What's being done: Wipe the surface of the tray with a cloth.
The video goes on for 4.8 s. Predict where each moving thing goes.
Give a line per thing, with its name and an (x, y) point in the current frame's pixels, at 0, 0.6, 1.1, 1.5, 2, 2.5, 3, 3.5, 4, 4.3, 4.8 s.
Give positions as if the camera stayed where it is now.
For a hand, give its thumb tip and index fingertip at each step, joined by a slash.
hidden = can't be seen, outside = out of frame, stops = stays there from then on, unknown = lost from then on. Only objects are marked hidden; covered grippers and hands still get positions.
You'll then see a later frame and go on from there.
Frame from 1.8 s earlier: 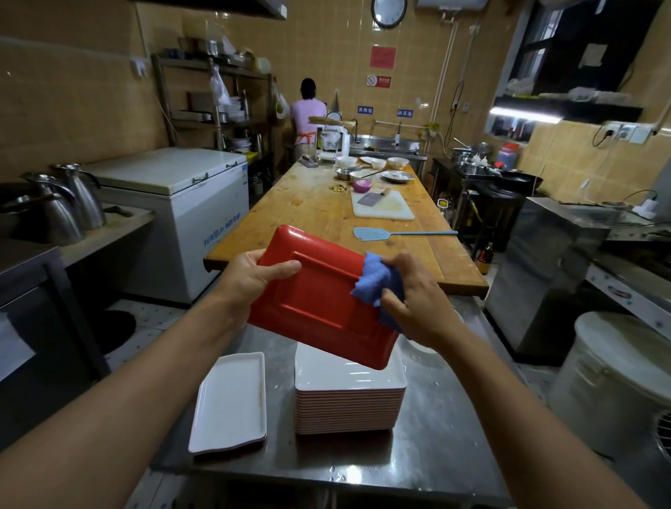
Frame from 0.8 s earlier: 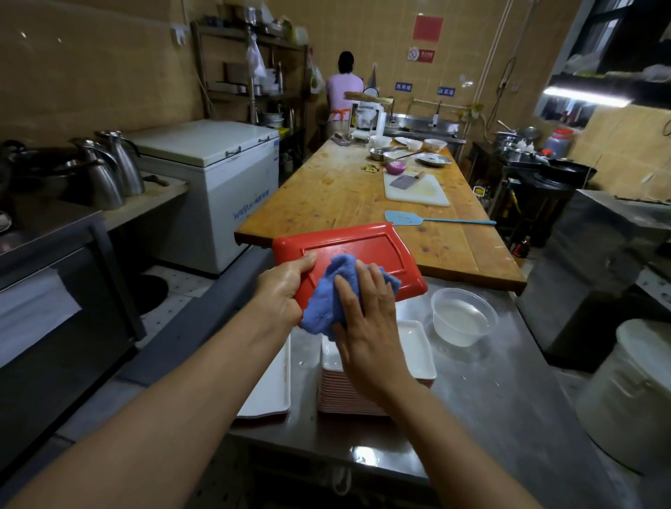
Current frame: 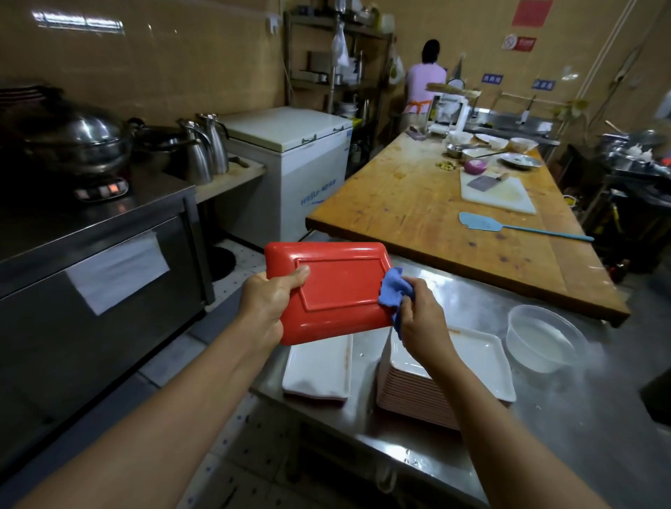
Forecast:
blue cloth: (394, 290) (398, 318) (423, 328) (439, 334) (434, 320) (407, 321) (476, 342) (445, 371) (403, 341) (414, 333) (466, 375)
red and white rectangular tray: (331, 291) (308, 348) (318, 364) (322, 352) stops
left hand: (310, 268)/(301, 266) (319, 368)/(327, 357) (318, 411)/(326, 400) (329, 421)/(329, 389) (383, 336)/(372, 326) (392, 352)/(394, 325) (390, 353)/(392, 326) (391, 351)/(394, 327) (389, 344)/(397, 321) (392, 354)/(395, 326) (389, 351)/(395, 326)
right hand: (407, 296)/(394, 288) (409, 319)/(399, 303) (432, 327)/(425, 309) (447, 331)/(440, 313) (439, 323)/(439, 315) (413, 337)/(411, 329) (482, 348)/(479, 343) (457, 381)/(446, 376) (408, 349)/(402, 336) (422, 350)/(420, 333) (481, 381)/(466, 375)

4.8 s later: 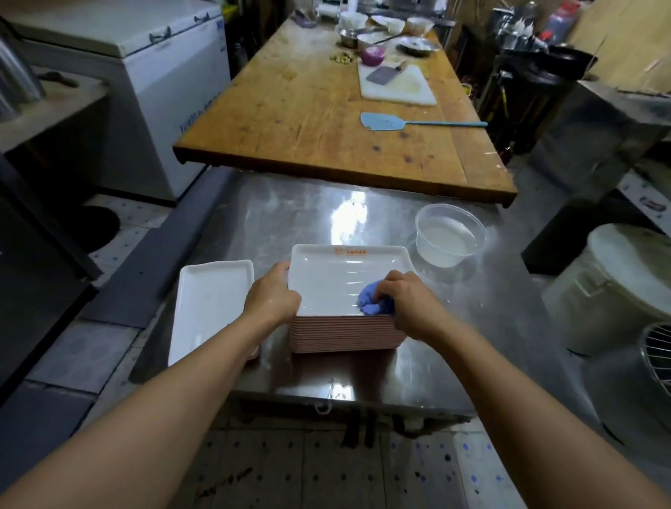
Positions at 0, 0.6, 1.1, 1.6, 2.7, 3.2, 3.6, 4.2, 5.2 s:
blue cloth: (374, 298) (438, 290) (451, 297) (460, 205) (437, 164) (434, 209) (426, 211) (415, 198) (284, 254)
red and white rectangular tray: (352, 280) (356, 280) (358, 271) (375, 224) (371, 207) (382, 207) (370, 228) (347, 221) (304, 223)
left hand: (289, 296)/(293, 264) (362, 309)/(354, 295) (357, 286)/(350, 286) (341, 205)/(339, 212) (306, 179)/(325, 182) (330, 171)/(305, 148) (374, 171)/(362, 124) (318, 174)/(312, 151) (269, 211)/(255, 211)
right hand: (390, 301)/(374, 298) (470, 297)/(442, 285) (477, 300)/(459, 281) (480, 212)/(470, 175) (429, 176)/(461, 148) (425, 216)/(468, 177) (419, 227)/(446, 170) (424, 207)/(427, 171) (276, 288)/(282, 228)

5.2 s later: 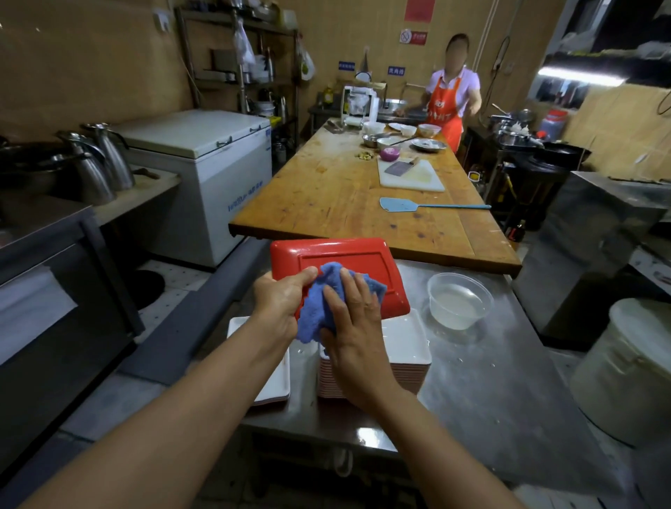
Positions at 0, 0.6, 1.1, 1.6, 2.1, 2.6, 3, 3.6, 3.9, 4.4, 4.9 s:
blue cloth: (325, 299) (319, 290) (326, 307) (347, 313) (361, 320) (370, 320) (340, 311) (339, 316) (389, 320) (387, 353) (338, 324)
red and white rectangular tray: (339, 279) (259, 304) (239, 324) (255, 357) (255, 362) (256, 354) stops
left hand: (316, 270)/(307, 269) (232, 293)/(215, 289) (245, 328)/(242, 322) (247, 381)/(254, 385) (241, 427)/(253, 411) (283, 404)/(266, 372) (319, 329)/(307, 321) (320, 342)/(321, 322) (318, 343)/(321, 326) (317, 342)/(321, 327) (322, 339)/(323, 324)
right hand: (318, 323)/(325, 281) (322, 296)/(319, 286) (330, 299)/(324, 301) (351, 306)/(345, 306) (366, 311)/(358, 311) (372, 311)/(375, 307) (342, 315)/(344, 305) (351, 329)/(347, 323) (400, 322)/(398, 319) (401, 364)/(382, 355) (340, 341)/(333, 323)

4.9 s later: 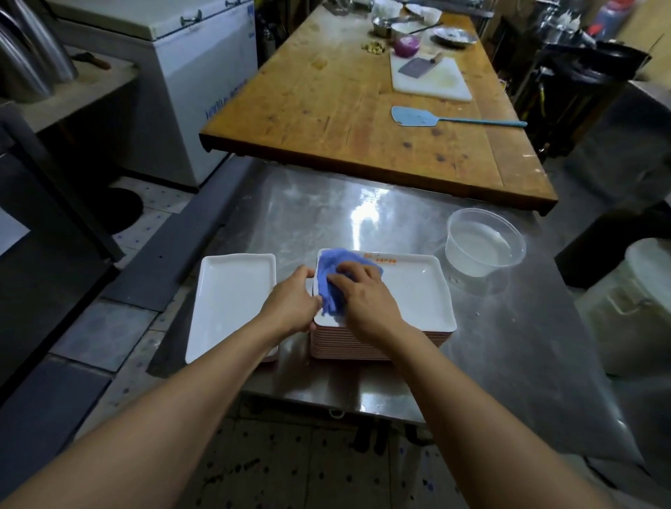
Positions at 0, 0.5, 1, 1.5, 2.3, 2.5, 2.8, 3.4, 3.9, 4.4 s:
blue cloth: (337, 276) (392, 292) (425, 315) (462, 312) (514, 263) (506, 196) (464, 128) (504, 174) (499, 250) (513, 248)
red and white rectangular tray: (384, 291) (384, 291) (384, 291) (384, 291) (405, 257) (413, 227) (397, 231) (414, 236) (437, 207) (426, 237)
left hand: (316, 295)/(318, 275) (308, 298)/(315, 278) (314, 296)/(309, 276) (377, 321)/(378, 315) (398, 241)/(388, 242) (386, 199)/(380, 210) (368, 185)/(370, 200) (357, 192)/(375, 207) (361, 188)/(383, 194) (437, 161)/(387, 52)
right hand: (340, 298)/(330, 274) (412, 308)/(396, 296) (443, 319)/(433, 316) (489, 327)/(468, 321) (530, 265)/(523, 242) (513, 200)/(521, 170) (454, 149)/(460, 107) (492, 168)/(515, 140) (474, 241)/(529, 224) (483, 262)/(521, 210)

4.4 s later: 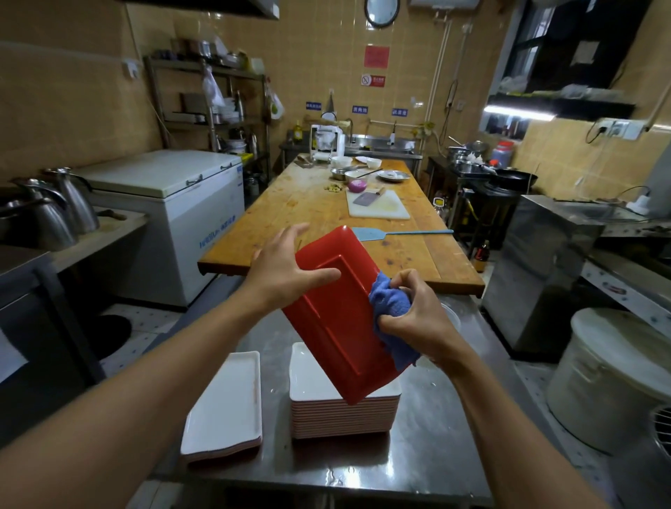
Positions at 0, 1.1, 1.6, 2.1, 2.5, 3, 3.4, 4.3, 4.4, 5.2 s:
blue cloth: (391, 313) (385, 291) (333, 310) (329, 314) (317, 331) (307, 341) (317, 350) (334, 365) (327, 358) (322, 356)
red and white rectangular tray: (344, 313) (333, 306) (335, 300) (293, 305) (252, 323) (210, 382) (218, 404) (224, 395) stops
left hand: (339, 272)/(312, 224) (305, 276)/(299, 275) (306, 279)/(296, 278) (264, 286)/(250, 287) (221, 301)/(206, 298) (215, 399)/(219, 384) (219, 447)/(226, 436) (255, 431)/(238, 420) (261, 400)/(250, 397) (292, 386)/(291, 364)
right hand: (378, 323)/(389, 292) (379, 308)/(380, 282) (322, 344)/(328, 305) (329, 326)/(336, 298) (328, 328)/(322, 328) (315, 335)/(310, 334) (324, 341)/(319, 341) (338, 358)/(333, 354) (332, 353)/(326, 350) (319, 369)/(318, 360)

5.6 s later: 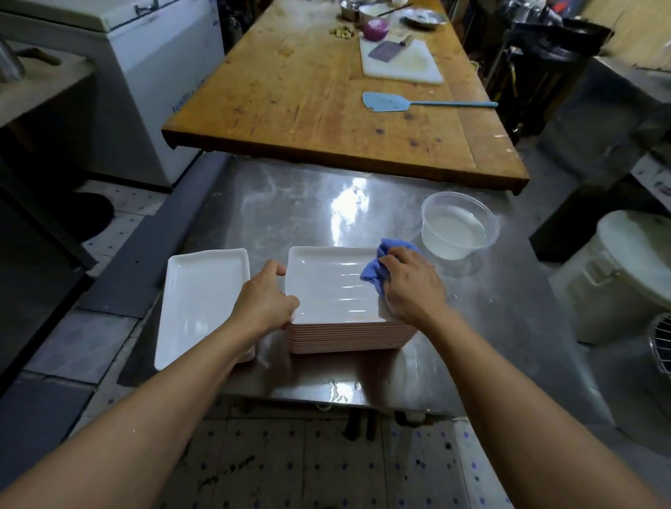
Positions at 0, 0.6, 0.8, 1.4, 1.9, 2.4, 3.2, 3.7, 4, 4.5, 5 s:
blue cloth: (384, 263) (324, 310) (300, 299) (306, 308) (388, 309) (343, 270) (421, 307) (456, 302) (467, 294) (449, 167) (390, 129)
red and white rectangular tray: (351, 285) (351, 285) (351, 285) (351, 285) (351, 285) (351, 285) (351, 285) (357, 285) (368, 270) (369, 246) (339, 254)
left hand: (286, 302)/(287, 277) (282, 302)/(288, 278) (281, 302)/(289, 277) (284, 300)/(288, 277) (286, 300)/(288, 273) (287, 300)/(288, 272) (292, 294)/(286, 269) (365, 309)/(361, 307) (376, 270)/(367, 268) (332, 208)/(338, 222) (275, 204)/(294, 220)
right hand: (380, 270)/(382, 264) (331, 323)/(330, 304) (314, 311)/(302, 304) (315, 320)/(305, 315) (410, 319)/(391, 304) (357, 288)/(348, 280) (452, 307)/(431, 290) (479, 313)/(464, 292) (480, 301)/(476, 283) (437, 198)/(444, 165) (380, 174)/(389, 136)

